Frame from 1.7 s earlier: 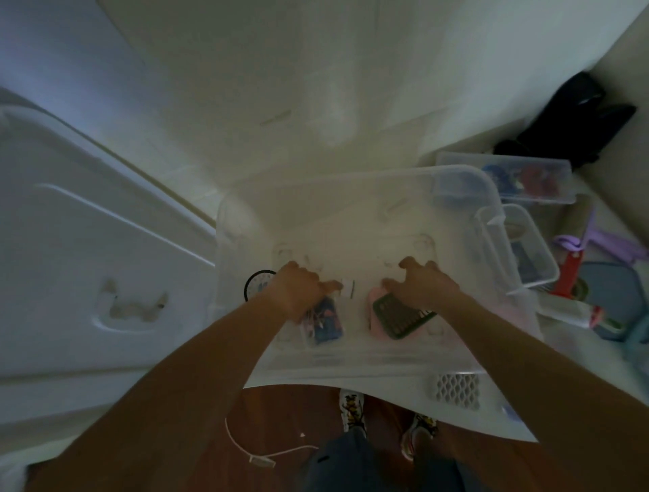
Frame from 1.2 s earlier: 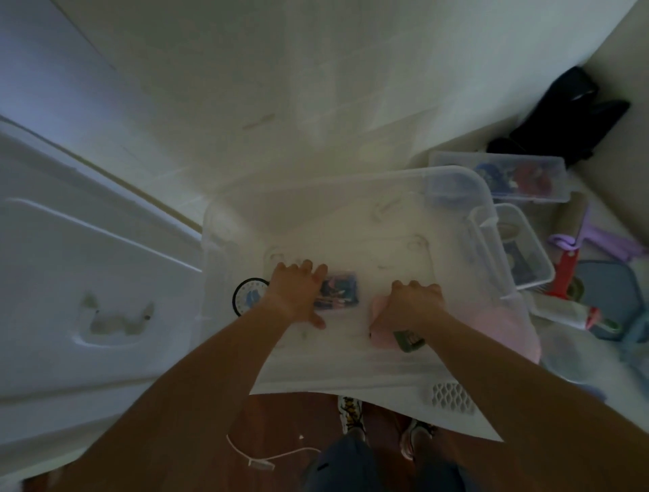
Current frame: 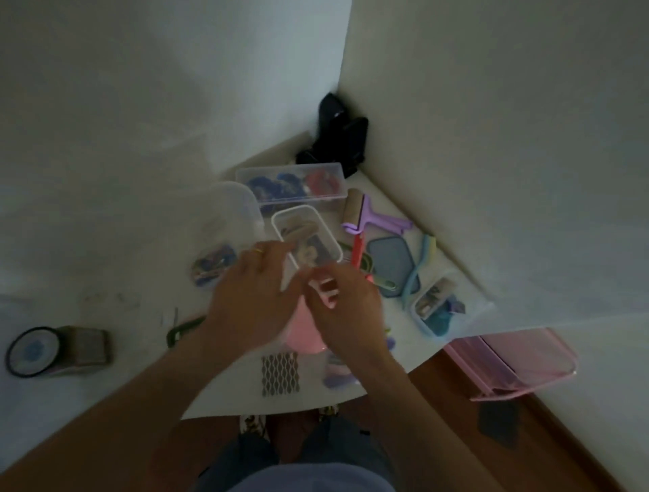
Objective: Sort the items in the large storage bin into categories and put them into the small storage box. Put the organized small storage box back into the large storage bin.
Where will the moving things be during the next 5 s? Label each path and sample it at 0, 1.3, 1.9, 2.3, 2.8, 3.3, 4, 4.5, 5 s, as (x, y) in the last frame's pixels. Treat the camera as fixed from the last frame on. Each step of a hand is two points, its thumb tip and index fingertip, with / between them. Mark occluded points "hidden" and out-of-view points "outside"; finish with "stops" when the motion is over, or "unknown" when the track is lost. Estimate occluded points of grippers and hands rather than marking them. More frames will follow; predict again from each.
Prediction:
clear box of teal and silver stationery: (439, 307) (437, 317) (446, 335) (397, 353) (438, 313) (432, 308) stops
long clear box of blue and red tapes: (291, 185) (291, 185) (291, 185) (291, 185) (291, 185) (291, 185) (290, 186) (299, 175) (211, 157)
left hand: (306, 268)/(291, 250) (413, 327)/(404, 324) (428, 352)/(416, 342) (368, 363)/(370, 358) (345, 370)/(342, 359) (347, 369)/(347, 350) (313, 198)/(298, 172) (294, 183)/(285, 140) (171, 205)/(116, 93)
right hand: (305, 286)/(308, 275) (470, 309)/(473, 308) (472, 327)/(471, 322) (431, 347)/(424, 342) (469, 319)/(470, 314) (384, 367)/(378, 351) (332, 204)/(329, 168) (318, 198)/(296, 155) (267, 197)/(210, 99)

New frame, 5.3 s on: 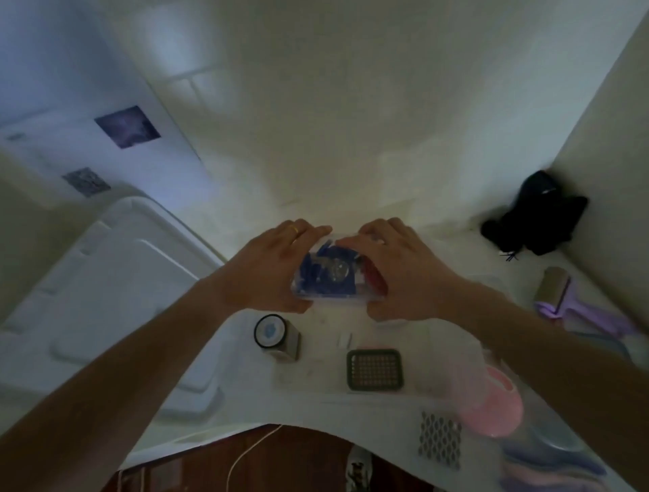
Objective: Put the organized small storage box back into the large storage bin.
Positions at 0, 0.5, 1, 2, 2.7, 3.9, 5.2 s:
small clear box of colorful clips: (394, 306) (394, 306) (394, 306) (394, 307) (380, 287) (290, 287) (288, 286)
long clear box of blue and red tapes: (340, 272) (318, 301) (317, 306) (323, 308) (327, 300) (320, 302) (328, 298)
clear lid with white rim: (496, 311) (496, 311) (496, 311) (496, 311) (496, 311) (496, 311) (495, 298)
left hand: (313, 302)/(324, 230) (258, 355)/(279, 313) (300, 343)/(297, 308) (324, 331)/(336, 282) (309, 312)/(311, 279) (272, 321)/(283, 271) (520, 313)/(496, 305)
right hand: (369, 309)/(345, 241) (328, 325)/(314, 282) (329, 325)/(316, 285) (379, 319)/(407, 302) (370, 309)/(392, 279) (333, 309)/(354, 280) (517, 321)/(523, 301)

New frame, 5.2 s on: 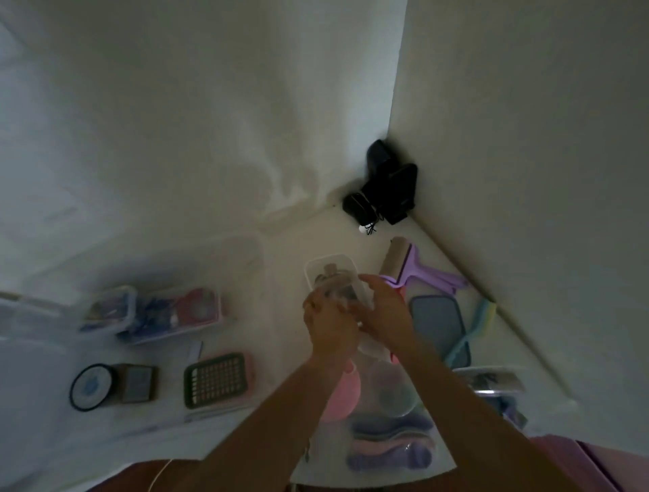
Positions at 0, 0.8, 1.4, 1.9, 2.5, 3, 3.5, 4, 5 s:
clear tub of hair clips: (338, 286) (335, 287) (332, 300) (336, 297) (335, 279) (339, 284) (333, 287) (328, 285) (330, 281)
clear lid with white rim: (336, 281) (335, 285) (331, 298) (335, 295) (334, 276) (361, 236) (343, 236) (343, 236) (330, 280)
cream hair clip: hidden hidden (267, 249) (287, 242) (343, 290) (377, 229) (341, 270) (334, 298) (342, 289)
left hand: (335, 302)/(325, 292) (313, 297)/(317, 305) (309, 299)/(318, 305) (317, 297)/(327, 307) (311, 294)/(322, 301) (334, 302)/(330, 307) (341, 309)/(339, 315) (334, 311)/(338, 311) (324, 296)/(335, 316)
right hand: (348, 304)/(357, 281) (340, 305)/(341, 275) (269, 254)/(261, 240) (294, 250)/(288, 231) (337, 314)/(338, 278) (380, 242)/(390, 217) (337, 274)/(341, 259) (330, 287)/(333, 281) (348, 314)/(348, 278)

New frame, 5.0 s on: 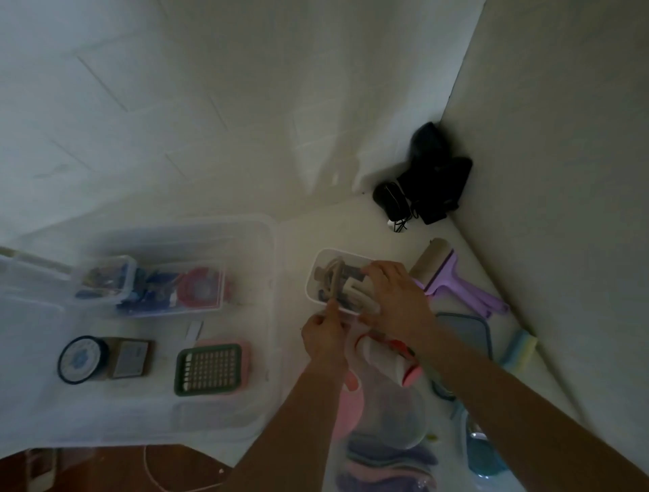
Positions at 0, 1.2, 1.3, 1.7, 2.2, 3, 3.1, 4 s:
green and pink grid soap dish: (210, 368) (210, 368) (210, 368) (210, 368) (211, 368) (182, 363) (180, 356) (217, 297)
clear tub of hair clips: (347, 284) (232, 246) (181, 268) (227, 290) (240, 292) (242, 296) (242, 296) (250, 310)
clear lid with white rim: (347, 281) (238, 238) (188, 260) (230, 287) (242, 290) (243, 293) (243, 293) (250, 308)
cream hair clip: (359, 295) (249, 283) (188, 302) (213, 302) (229, 303) (231, 307) (231, 307) hidden
left hand: (337, 300)/(347, 322) (215, 251)/(231, 262) (167, 264)/(198, 276) (205, 299)/(216, 310) (195, 379)/(216, 335) (193, 354)/(213, 327) (189, 354)/(208, 322) (210, 278)/(215, 282)
right hand: (361, 326)/(368, 284) (171, 303)/(242, 219) (115, 345)/(181, 247) (216, 335)/(224, 293) (243, 343)/(243, 309) (244, 337)/(240, 296) (244, 334)/(239, 297) (218, 292)/(252, 288)

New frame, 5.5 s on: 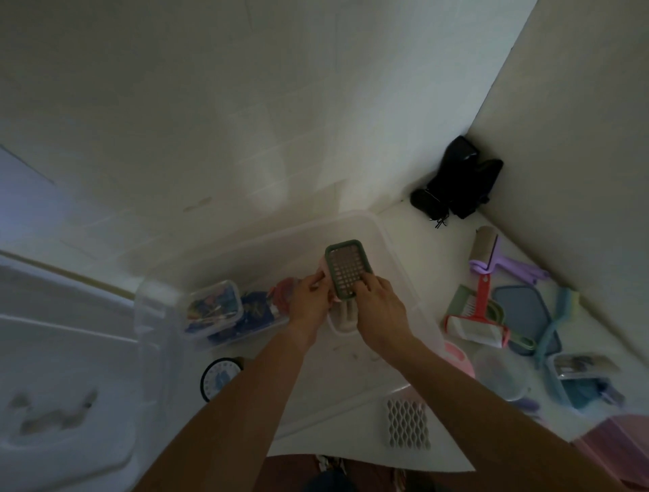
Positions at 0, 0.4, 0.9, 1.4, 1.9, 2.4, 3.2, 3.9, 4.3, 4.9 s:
clear box of teal and silver stationery: (585, 379) (585, 379) (585, 379) (585, 379) (585, 379) (585, 379) (594, 385) (604, 391) (610, 395) (606, 397)
blue-gray rectangular lid: (525, 319) (525, 319) (525, 319) (525, 319) (525, 319) (522, 318) (521, 309) (629, 393) (602, 379) (601, 382)
left hand: (330, 277)/(335, 274) (334, 280)/(342, 279) (401, 265)/(384, 245) (534, 343)/(496, 311) (541, 375)/(532, 337) (595, 385)/(591, 357) (568, 379)/(559, 357) (566, 360)/(557, 362) (577, 373)/(562, 376) (579, 392)/(559, 360)
right hand: (362, 307)/(353, 292) (364, 303)/(356, 289) (434, 311)/(429, 287) (614, 353)/(623, 330) (613, 336)/(612, 326) (549, 300)/(549, 283) (547, 281)/(536, 278) outside (636, 363)/(636, 352) (644, 364)/(632, 351)

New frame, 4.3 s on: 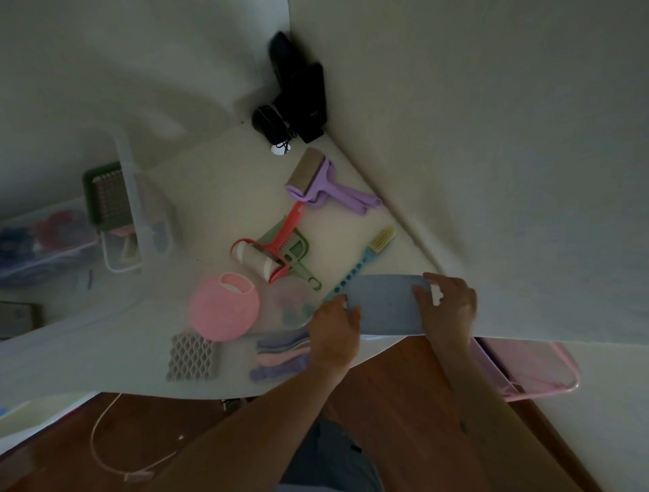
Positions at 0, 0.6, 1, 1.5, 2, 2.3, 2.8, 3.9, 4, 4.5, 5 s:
clear box of teal and silver stationery: (390, 320) (388, 322) (394, 320) (404, 317) (50, 231) (0, 278) (34, 232) (32, 227) stops
blue-gray rectangular lid: (388, 304) (388, 307) (393, 303) (405, 304) (66, 210) (16, 258) (44, 219) (36, 215) stops
round pink container: (224, 306) (224, 306) (224, 306) (224, 306) (224, 306) (224, 306) (224, 306) (224, 306) (224, 306) (223, 291) outside
left hand: (355, 300)/(350, 303) (359, 317)/(349, 288) (385, 325)/(366, 286) (385, 322)/(373, 283) outside outside outside (152, 351)/(169, 329) (188, 342)/(189, 322) (212, 306)/(211, 313) outside
right hand: (420, 287)/(426, 276) (429, 287)/(426, 276) (393, 300)/(414, 269) (431, 291)/(439, 284) (39, 184)/(75, 158) (8, 253)/(10, 263) (15, 240)/(48, 226) (208, 313)/(214, 291) (213, 317)/(224, 288) (229, 280)/(241, 249) outside

